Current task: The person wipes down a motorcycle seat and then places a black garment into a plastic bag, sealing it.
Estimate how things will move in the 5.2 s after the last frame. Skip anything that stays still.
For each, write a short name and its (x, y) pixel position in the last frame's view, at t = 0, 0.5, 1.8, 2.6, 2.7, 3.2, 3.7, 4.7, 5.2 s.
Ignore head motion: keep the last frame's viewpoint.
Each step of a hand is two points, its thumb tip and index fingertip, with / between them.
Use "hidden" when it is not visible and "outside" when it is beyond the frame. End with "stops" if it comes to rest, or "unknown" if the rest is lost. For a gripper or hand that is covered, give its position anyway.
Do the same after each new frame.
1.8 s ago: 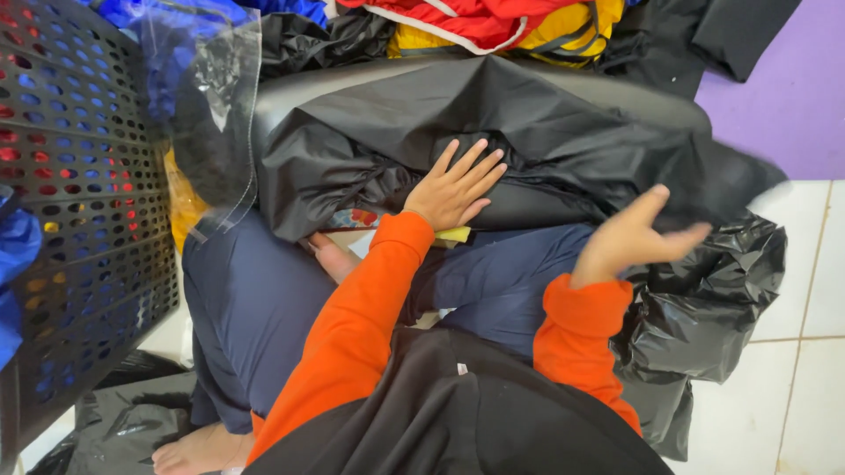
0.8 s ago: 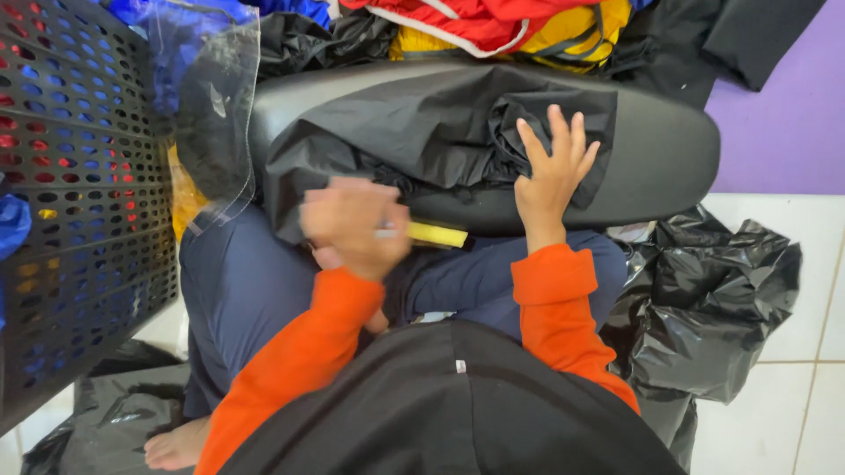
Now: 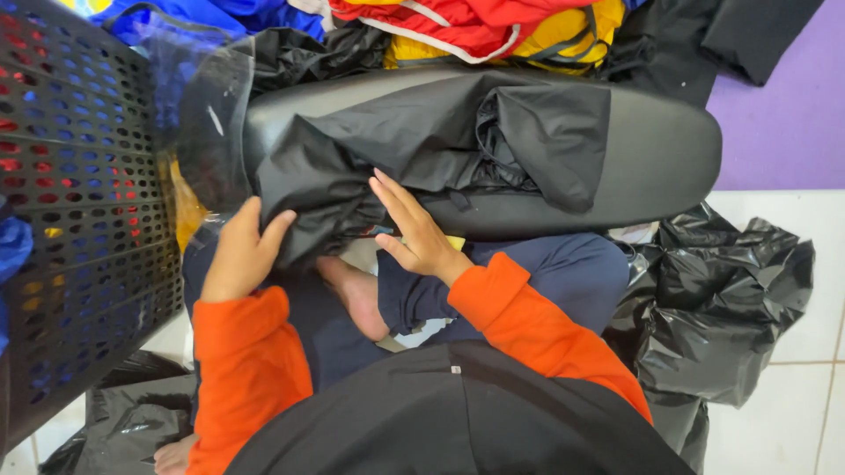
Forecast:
black fabric cover: (429, 152) (458, 139) (484, 141) (471, 146) (470, 147) (469, 153) (477, 157) (475, 178) (475, 185)
left hand: (290, 213)/(275, 209) (464, 175)/(424, 100) (518, 241)/(523, 182) (489, 220)/(485, 203) (493, 229)/(486, 215) (440, 151)/(396, 113) (412, 144)/(420, 115) (424, 212)/(435, 195) (436, 163)/(420, 127)
right hand: (376, 239)/(371, 185) (500, 157)/(515, 130) (525, 184)/(551, 145) (513, 178)/(517, 146) (455, 182)/(463, 142) (468, 169)/(485, 134) (505, 161)/(550, 128) (522, 204)/(540, 229) (528, 175)/(541, 209)

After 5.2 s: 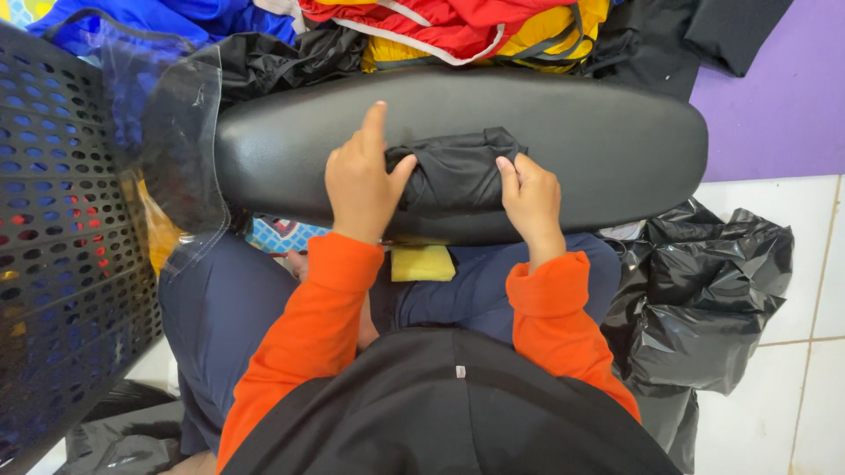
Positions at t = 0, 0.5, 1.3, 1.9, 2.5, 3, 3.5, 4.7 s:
black fabric cover: (452, 172) (461, 170) (456, 176) (416, 190) (496, 136) (502, 136) (500, 136) (501, 145)
clear plastic bag: (172, 148) (172, 148) (172, 148) (148, 145) (295, 142) (316, 144) (307, 144) (310, 108)
clear plastic bag: hidden hidden hidden (157, 137) (298, 136) (259, 141) (16, 68) (138, 69)
left hand: (409, 151)/(390, 113) (441, 181)/(442, 134) (430, 167)/(432, 148) (242, 105)/(198, 81) (399, 161)/(393, 150) (356, 150)/(345, 133) outside (342, 170)/(374, 157)
right hand: (505, 159)/(519, 192) (506, 152)/(526, 147) (432, 176)/(435, 137) (416, 175)/(437, 166) (523, 129)/(522, 163) (526, 123)/(525, 157) (525, 122)/(542, 156) (527, 131)/(519, 160)

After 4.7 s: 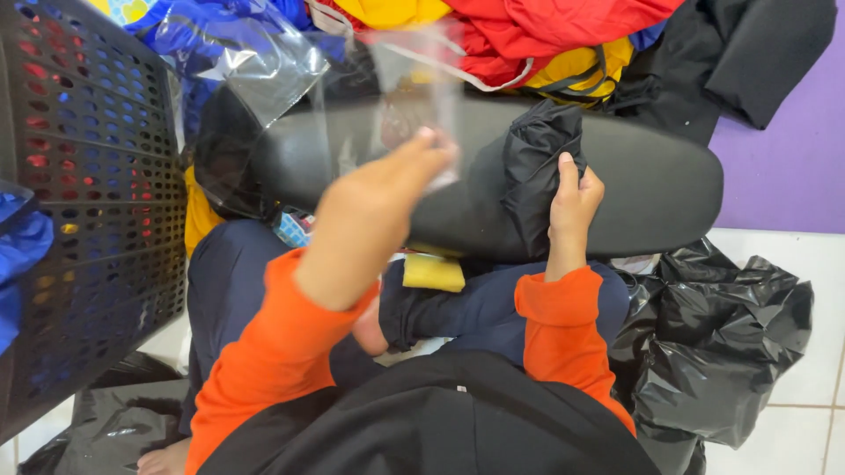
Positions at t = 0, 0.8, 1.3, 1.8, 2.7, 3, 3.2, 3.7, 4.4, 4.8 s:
black fabric cover: (540, 172) (585, 170) (600, 172) (556, 179) (572, 174) (569, 174) (570, 174) (576, 173) (606, 170) (607, 166)
clear plastic bag: (389, 112) (408, 173) (425, 187) (412, 187) (410, 192) (411, 192) (411, 190) (411, 200) (434, 154) (446, 197)
left hand: (409, 169)/(439, 159) (460, 193)/(466, 182) (497, 214)/(498, 208) (481, 203)/(479, 196) (459, 157)/(460, 127) (451, 160)/(449, 119) (445, 160)/(437, 152) (431, 151)/(438, 148) (460, 195)/(475, 185) (465, 275)/(464, 268)
right hand: (567, 161)/(556, 187) (612, 178)/(596, 167) (623, 173)/(601, 154) (584, 172)/(571, 171) (597, 170)/(577, 167) (593, 167)/(576, 163) (594, 169)/(576, 165) (597, 166)/(579, 157) (626, 168)/(599, 172) (630, 164)/(607, 165)

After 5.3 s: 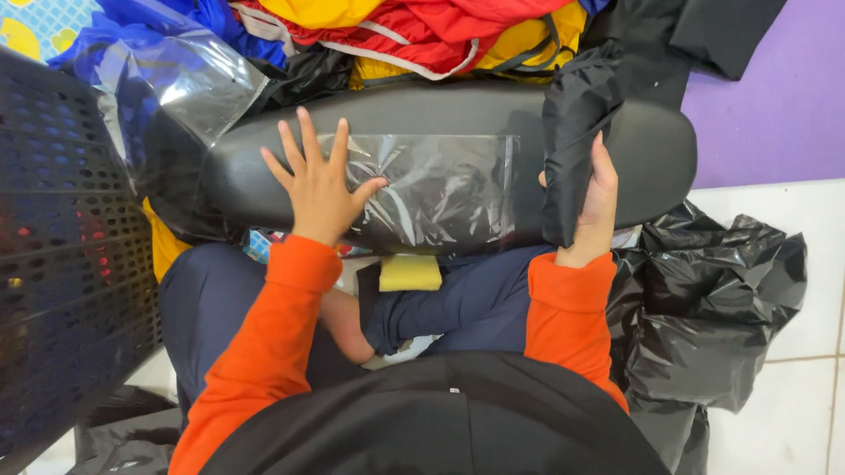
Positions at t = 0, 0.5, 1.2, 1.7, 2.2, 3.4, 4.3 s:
black fabric cover: (576, 139) (564, 140) (532, 146) (505, 171) (511, 204) (477, 222) (470, 210)
clear plastic bag: (416, 189) (387, 158) (380, 159) (372, 160) (388, 148) (378, 154) (411, 128)
left hand: (382, 178)/(340, 121) (455, 175)/(451, 156) (463, 170)/(455, 166) (448, 159)/(445, 164) (487, 187)/(483, 179) (404, 203)/(388, 218) (454, 208)/(436, 192)
right hand: (597, 131)/(572, 144) (588, 132)/(558, 128) (553, 135)/(548, 117) (517, 153)/(515, 136) (499, 172)/(490, 158) (488, 205)/(463, 175) (473, 212)/(477, 185)

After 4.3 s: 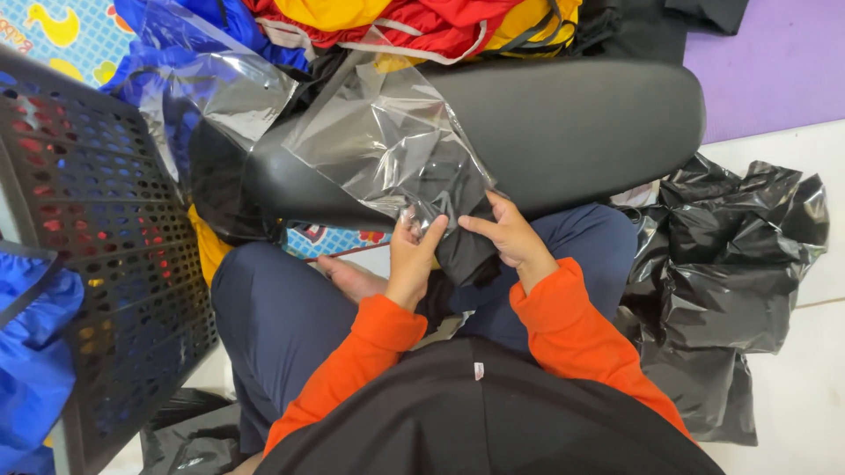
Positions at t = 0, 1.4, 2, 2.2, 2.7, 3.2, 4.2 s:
black fabric cover: (456, 218) (481, 193) (489, 163) (474, 156) (459, 153) (449, 151) (497, 119)
clear plastic bag: (389, 145) (468, 146) (482, 142) (470, 142) (458, 150) (461, 158) (509, 151)
left hand: (439, 217)/(422, 204) (450, 215)/(444, 205) (457, 240)/(448, 206) (464, 256)/(445, 223) (463, 249)/(457, 260) (482, 255)/(464, 242) (480, 253)/(484, 255)
right hand: (458, 219)/(460, 193) (486, 213)/(487, 198) (490, 191)/(485, 185) (476, 197)/(471, 190) (477, 179)/(453, 185) (465, 165)/(424, 177) (504, 133)/(490, 126)

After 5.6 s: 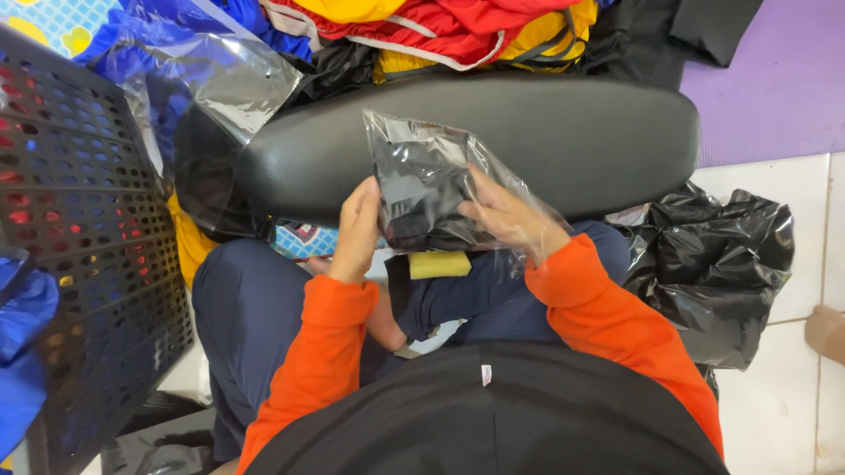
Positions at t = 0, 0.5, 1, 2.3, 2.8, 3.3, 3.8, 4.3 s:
black fabric cover: (429, 191) (423, 190) (377, 180) (398, 205) (432, 202) (440, 211) stops
clear plastic bag: (456, 191) (457, 197) (403, 156) (438, 172) (445, 158) (449, 161) stops
left hand: (372, 181)/(393, 169) (413, 195)/(403, 187) (369, 169)/(354, 165) (401, 157)/(371, 121) (387, 141)/(391, 146) (383, 154)/(386, 151) (383, 145)/(373, 129) (403, 155)/(387, 104)
right hand: (468, 204)/(462, 162) (488, 211)/(469, 177) (573, 145)/(561, 126) (552, 162)/(550, 157) (502, 162)/(528, 137) (503, 157)/(504, 147) (506, 154)/(513, 147) (494, 164)/(502, 144)

